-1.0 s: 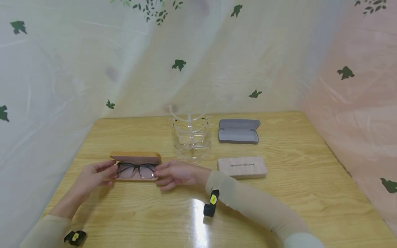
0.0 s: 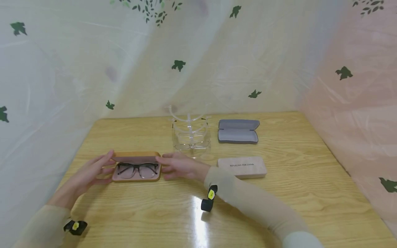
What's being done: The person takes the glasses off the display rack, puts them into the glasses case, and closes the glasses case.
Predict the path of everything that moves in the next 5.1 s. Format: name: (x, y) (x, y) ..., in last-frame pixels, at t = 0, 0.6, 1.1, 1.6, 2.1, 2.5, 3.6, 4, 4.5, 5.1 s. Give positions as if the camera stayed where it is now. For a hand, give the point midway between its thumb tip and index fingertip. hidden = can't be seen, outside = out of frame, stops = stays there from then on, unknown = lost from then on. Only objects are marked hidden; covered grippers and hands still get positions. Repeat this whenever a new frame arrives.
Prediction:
orange glasses case: (136, 167) (138, 164) (139, 165) (139, 166) (140, 167) (139, 167) (141, 168) (147, 171) stops
left hand: (114, 154) (117, 153) (117, 155) (117, 156) (116, 157) (116, 159) (118, 166) (122, 158) (150, 141) (167, 131)
right hand: (160, 158) (156, 152) (157, 153) (156, 155) (157, 156) (158, 156) (157, 163) (158, 161) (192, 146) (217, 134)

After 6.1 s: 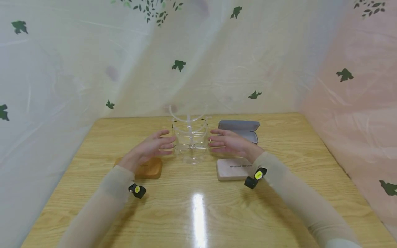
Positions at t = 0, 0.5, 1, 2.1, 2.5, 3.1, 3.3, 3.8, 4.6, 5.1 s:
thin wire-framed glasses: (191, 138) (191, 139) (192, 143) (195, 154) (200, 157) (204, 163) (205, 164) (205, 165) (203, 167) (206, 164)
left hand: (172, 134) (172, 135) (174, 137) (179, 148) (180, 148) (183, 151) (184, 153) (187, 155) (189, 167) (193, 166)
right hand: (212, 135) (211, 135) (212, 135) (218, 142) (223, 143) (225, 151) stops

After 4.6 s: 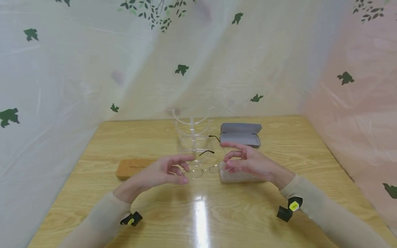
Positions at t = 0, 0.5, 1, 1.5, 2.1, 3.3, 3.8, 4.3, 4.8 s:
thin wire-framed glasses: (206, 169) (208, 166) (208, 167) (208, 165) (210, 166) (211, 162) stops
left hand: (192, 169) (195, 168) (196, 168) (197, 167) (200, 164) (199, 160) (198, 162) (199, 163) (202, 164)
right hand: (225, 153) (228, 154) (228, 155) (227, 155) (225, 157) (225, 158) (225, 163) stops

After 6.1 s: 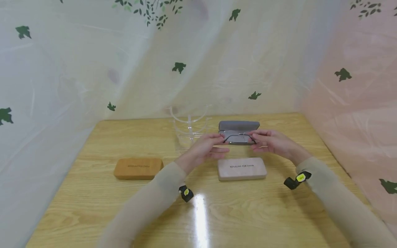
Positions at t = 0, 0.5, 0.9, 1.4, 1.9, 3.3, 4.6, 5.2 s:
left hand: (226, 138) (226, 135) (225, 134) (226, 136) (227, 136) (222, 132) (224, 128) (224, 128)
right hand: (251, 136) (252, 132) (252, 133) (253, 133) (253, 133) (258, 121) (257, 124) (255, 126)

